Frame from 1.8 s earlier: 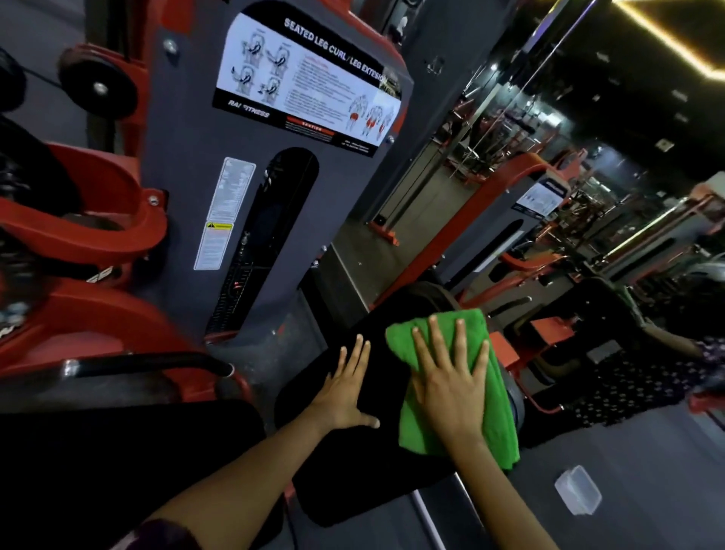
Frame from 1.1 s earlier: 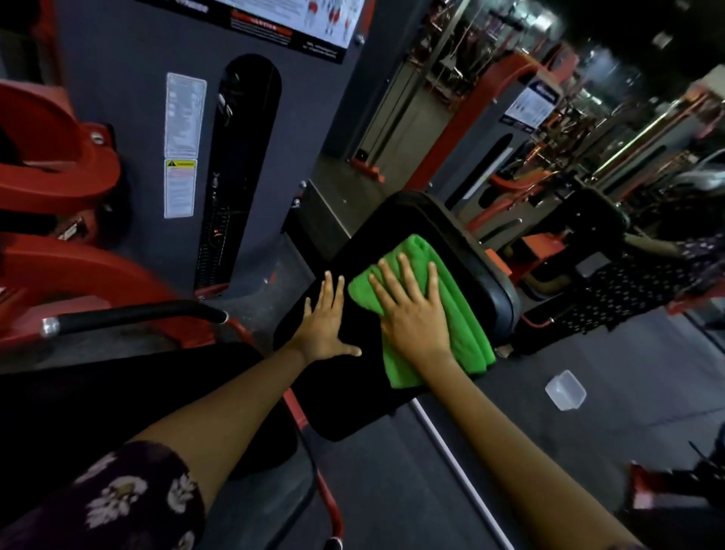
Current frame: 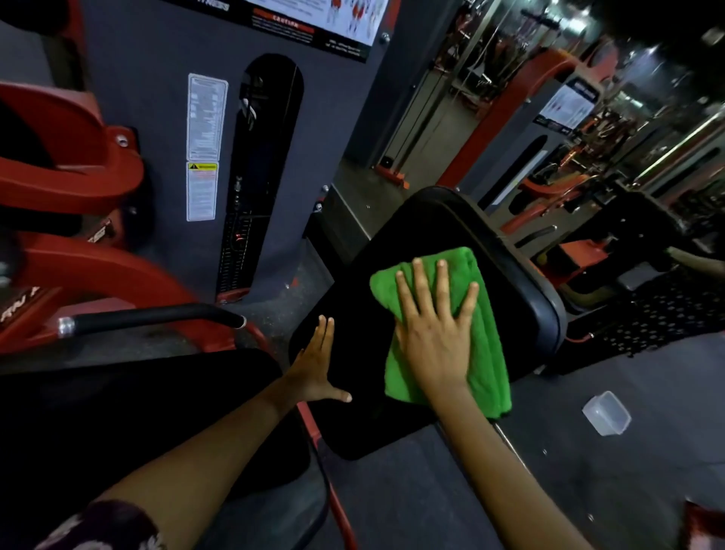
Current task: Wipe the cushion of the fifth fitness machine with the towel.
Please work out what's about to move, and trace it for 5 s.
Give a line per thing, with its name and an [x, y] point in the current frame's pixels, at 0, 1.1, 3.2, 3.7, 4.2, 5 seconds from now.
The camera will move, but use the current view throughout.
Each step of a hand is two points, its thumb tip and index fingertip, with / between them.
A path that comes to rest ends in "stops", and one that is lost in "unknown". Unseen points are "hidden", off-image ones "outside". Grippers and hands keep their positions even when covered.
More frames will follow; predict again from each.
green towel: [444, 331] [392, 346] [385, 419] [427, 397] [474, 369] [523, 393]
left hand: [354, 400]/[327, 316] [355, 404]/[327, 329] [303, 376]/[311, 342] [325, 408]/[325, 364] [379, 376]/[370, 332] [454, 350]/[533, 300]
right hand: [406, 317]/[411, 270] [365, 336]/[359, 296] [355, 416]/[345, 378] [388, 381]/[393, 340] [427, 356]/[431, 310] [521, 364]/[590, 354]

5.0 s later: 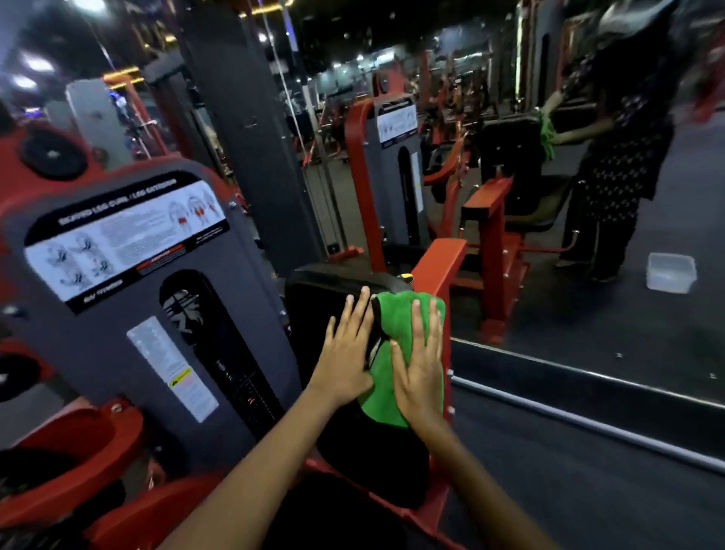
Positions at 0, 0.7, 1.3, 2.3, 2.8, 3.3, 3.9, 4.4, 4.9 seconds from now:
green towel: [406, 354] [403, 390] [406, 423] [416, 453] [420, 467] [411, 380] [394, 295] [373, 284] [365, 282]
left hand: [365, 361]/[370, 293] [382, 362]/[405, 302] [367, 373]/[407, 321] unknown
right hand: [393, 337]/[418, 297] [413, 354]/[433, 344] [424, 386]/[435, 385] unknown

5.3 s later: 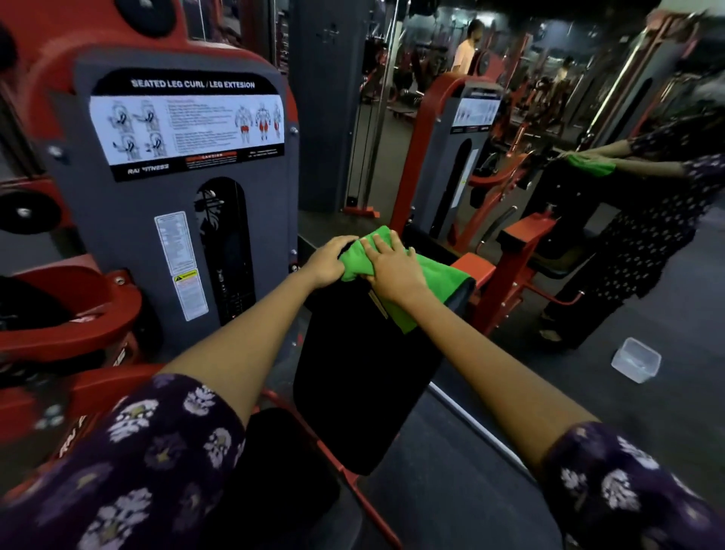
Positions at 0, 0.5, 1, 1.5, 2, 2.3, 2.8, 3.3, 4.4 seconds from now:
green towel: [406, 277] [399, 272] [386, 262] [382, 259] [366, 256] [351, 269] [348, 285] [353, 304] hidden
left hand: [339, 266]/[354, 240] [330, 264]/[348, 239] [321, 264]/[335, 245] [310, 315]/[324, 294] [311, 342]/[309, 308] [311, 346]/[311, 316] [304, 372]/[300, 335] [321, 407]/[300, 366] [325, 463]/[320, 438]
right hand: [365, 275]/[364, 236] [359, 264]/[366, 226] [350, 263]/[342, 227] [337, 266]/[334, 231] [318, 272]/[326, 243] [310, 283]/[313, 261] [319, 302]/[322, 276] [329, 318]/[323, 289] unknown

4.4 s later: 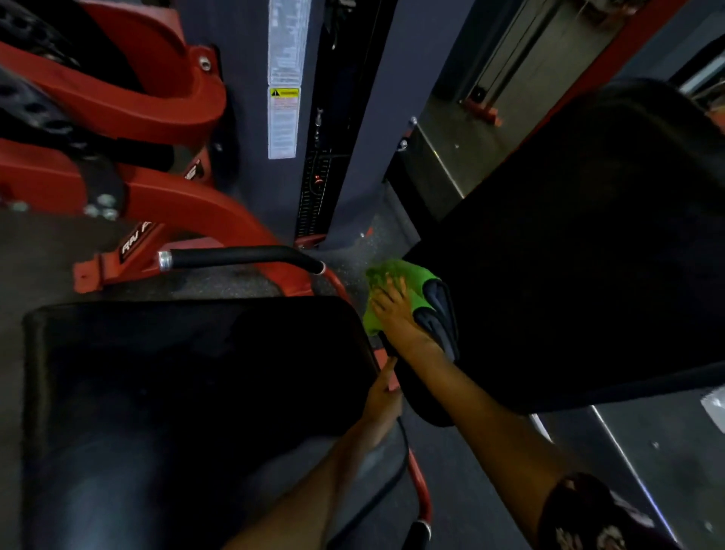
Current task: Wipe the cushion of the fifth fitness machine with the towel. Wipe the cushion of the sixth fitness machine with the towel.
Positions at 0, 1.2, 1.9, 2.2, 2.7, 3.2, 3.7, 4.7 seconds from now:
left hand: [393, 394]/[393, 361] outside unknown

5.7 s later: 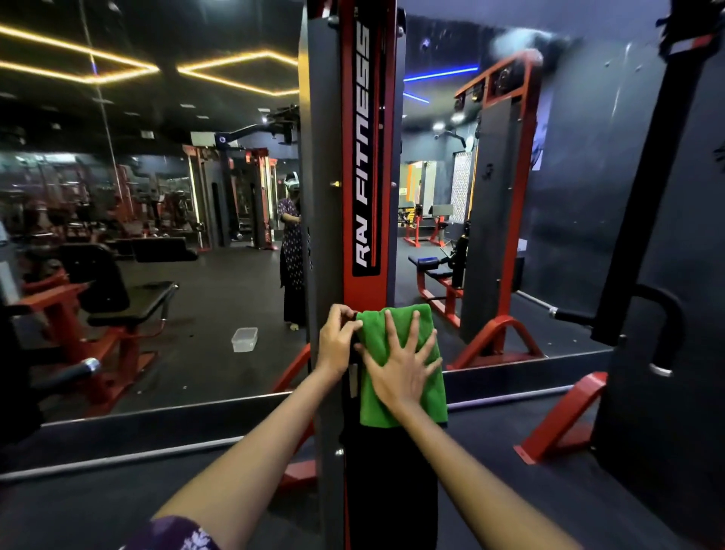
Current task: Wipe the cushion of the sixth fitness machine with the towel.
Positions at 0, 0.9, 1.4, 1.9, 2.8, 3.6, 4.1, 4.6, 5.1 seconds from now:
green towel: [401, 365] [414, 383] [402, 383] [401, 414] [404, 456] [374, 481] [379, 509] [376, 539] outside
left hand: [359, 322]/[357, 318] [343, 307]/[357, 313] [353, 313]/[373, 319] [379, 353]/[364, 314] [413, 371]/[420, 346] [411, 386]/[421, 356] [408, 390]/[421, 356] [410, 435]/[414, 398] [408, 427]/[423, 397]
right hand: [357, 348]/[387, 311] [386, 373]/[397, 331] [367, 381]/[379, 332] [360, 421]/[364, 373] [378, 433]/[407, 404] [359, 447]/[385, 434] [367, 470]/[399, 463] [378, 498]/[408, 496] [398, 523]/[427, 528]

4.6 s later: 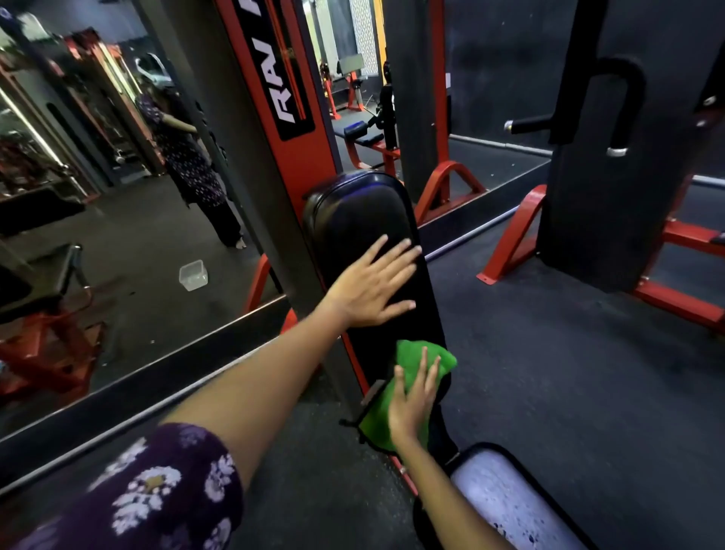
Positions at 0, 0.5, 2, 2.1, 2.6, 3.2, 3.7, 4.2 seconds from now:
green towel: [404, 395] [416, 409] [426, 358] [432, 370] [430, 354] [408, 213] [420, 222] [450, 276]
left hand: [414, 296]/[405, 258] [408, 289]/[414, 254] [400, 291]/[408, 263] [397, 293]/[408, 265] [395, 293]/[409, 257] [392, 257]/[368, 234] [393, 221]/[365, 184] [395, 240]/[389, 172]
right hand: [396, 363]/[421, 349] [419, 374]/[443, 366] [402, 336]/[429, 312] [406, 356]/[427, 328] [425, 319]/[442, 301] [364, 207]/[365, 163] [403, 189]/[393, 163] [426, 252]/[427, 227]

